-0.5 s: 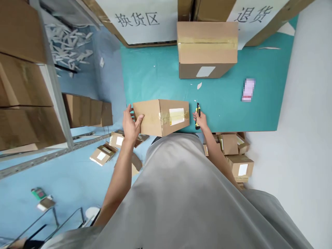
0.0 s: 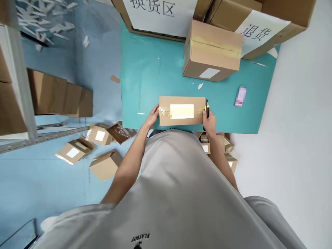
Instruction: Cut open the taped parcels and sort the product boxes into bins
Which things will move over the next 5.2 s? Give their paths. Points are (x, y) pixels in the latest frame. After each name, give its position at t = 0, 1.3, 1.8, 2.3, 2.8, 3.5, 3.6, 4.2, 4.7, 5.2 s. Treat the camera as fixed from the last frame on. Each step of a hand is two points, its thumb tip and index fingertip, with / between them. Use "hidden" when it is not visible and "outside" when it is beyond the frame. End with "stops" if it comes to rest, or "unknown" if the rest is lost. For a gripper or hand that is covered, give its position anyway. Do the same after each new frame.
small cardboard parcel: (182, 111) (180, 112) (182, 112) (184, 113) (172, 113) (190, 112) stops
yellow and black utility knife: (207, 110) (167, 114) (180, 112) (214, 115) (214, 115) (218, 112) (214, 113) (179, 120) (174, 120) (173, 127)
left hand: (161, 105)/(164, 102) (166, 117)/(166, 106) (166, 116)/(166, 105) (168, 115)/(166, 105) (154, 112)/(150, 102) (173, 114)/(170, 111) (170, 110)/(168, 108) (175, 104)/(176, 98) stops
right hand: (204, 109)/(203, 113) (168, 115)/(169, 111) (185, 113)/(183, 113) (213, 116)/(211, 114) (207, 114)/(206, 114) (207, 112)/(210, 115) (205, 112)/(208, 115) (178, 124)/(178, 119) (173, 122)/(176, 117) (174, 134)/(176, 130)

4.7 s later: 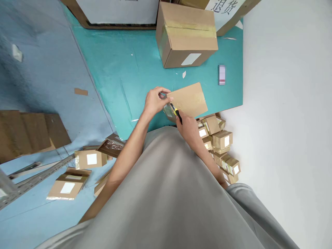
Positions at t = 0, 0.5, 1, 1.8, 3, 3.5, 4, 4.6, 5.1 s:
small cardboard parcel: (186, 103) (187, 105) (187, 102) (187, 100) (178, 104) (158, 110) (171, 102) (172, 102) (175, 103)
yellow and black utility knife: (177, 114) (178, 121) (212, 106) (209, 102) (210, 96) (207, 100) stops
left hand: (171, 99)/(170, 93) (171, 100)/(169, 95) (174, 97)/(171, 86) (202, 101)/(201, 98) (172, 102)/(153, 94) (133, 113)/(131, 120) unknown
right hand: (177, 116)/(176, 111) (181, 127)/(180, 123) (209, 108)/(206, 103) (208, 104)/(202, 100) (208, 100)/(210, 96) (184, 99)/(181, 101) (195, 97)/(191, 102) (191, 96)/(191, 98) (197, 89)/(191, 97)

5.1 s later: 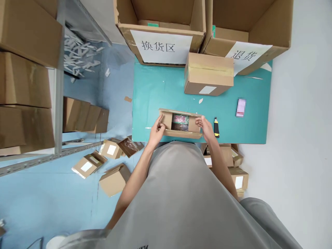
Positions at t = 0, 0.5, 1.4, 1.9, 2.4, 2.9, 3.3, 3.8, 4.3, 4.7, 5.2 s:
clear plastic wrap: (180, 126) (180, 126) (180, 126) (185, 129) (165, 105) (163, 93) (171, 99) stops
left hand: (164, 126)/(163, 116) (165, 139)/(171, 128) (166, 130)/(155, 119) (183, 124)/(183, 121) (174, 105)/(167, 92) (161, 85)/(160, 70) (174, 114)/(175, 112) (178, 123)/(173, 116) (178, 127)/(172, 114) (178, 128)/(169, 111) (173, 131)/(172, 118)
right hand: (202, 115)/(197, 121) (185, 121)/(188, 107) (211, 126)/(211, 122) (199, 128)/(196, 123) (173, 110)/(173, 107) (171, 89)/(171, 84) (196, 121)/(195, 119) (192, 124)/(191, 123) (189, 124)/(190, 124) (192, 121)/(194, 121) (198, 118)/(199, 115)

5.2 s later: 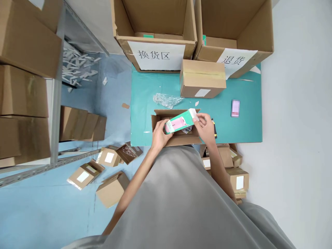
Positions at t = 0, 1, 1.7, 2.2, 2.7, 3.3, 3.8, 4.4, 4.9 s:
green and pink product box: (181, 122) (184, 123) (181, 112) (178, 108) (179, 105) (184, 111) (179, 110) (181, 110) (182, 111)
left hand: (171, 133)/(169, 120) (173, 134)/(172, 121) (165, 119)/(173, 119) (170, 120)/(170, 119) (180, 127)/(171, 118) (172, 122)/(170, 118) (165, 120)/(171, 124) (174, 126)/(171, 121) (168, 122)/(174, 123)
right hand: (194, 118)/(195, 115) (197, 123)/(193, 115) (195, 95)/(191, 92) (191, 90)/(186, 89) (184, 89)/(186, 87) (189, 94)/(191, 92) (194, 93)/(189, 92) (191, 95)/(191, 91) (191, 98)/(190, 91)

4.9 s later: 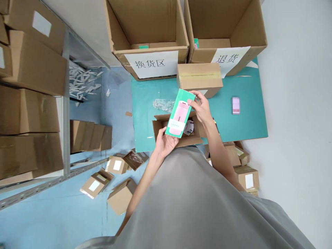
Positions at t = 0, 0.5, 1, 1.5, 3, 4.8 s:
green and pink product box: (180, 113) (179, 115) (182, 116) (182, 117) (180, 115) (184, 121)
left hand: (168, 126)/(174, 126) (174, 129)/(173, 124) (172, 129)/(169, 123) (170, 128)/(173, 126) (169, 126)/(175, 125) (184, 118)/(178, 105)
right hand: (187, 100)/(186, 93) (187, 101)/(186, 97) (189, 103)/(189, 98) (192, 102)/(190, 97) (191, 101)/(189, 97) (190, 109)/(181, 111)

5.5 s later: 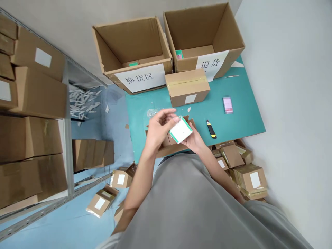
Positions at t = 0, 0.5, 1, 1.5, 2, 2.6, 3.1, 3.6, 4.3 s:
small cardboard parcel: (172, 140) (172, 140) (172, 140) (172, 140) (172, 140) (172, 140) (163, 135) (156, 143) (152, 145)
clear plastic wrap: (152, 113) (152, 113) (152, 113) (152, 113) (152, 113) (152, 113) (152, 113) (152, 125) (152, 146)
green and pink product box: (181, 130) (191, 114) (188, 78) (185, 28) (179, 45) (179, 48) stops
left hand: (179, 118)/(175, 114) (185, 122)/(181, 123) (192, 90)/(181, 93) (183, 47)/(180, 44) (188, 39)/(183, 36) (135, 130)/(133, 132) (148, 142)/(147, 144) (135, 155)/(140, 155) (134, 157)/(138, 152)
right hand: (188, 121)/(180, 125) (200, 103)/(200, 98) (193, 91)/(193, 86) unknown

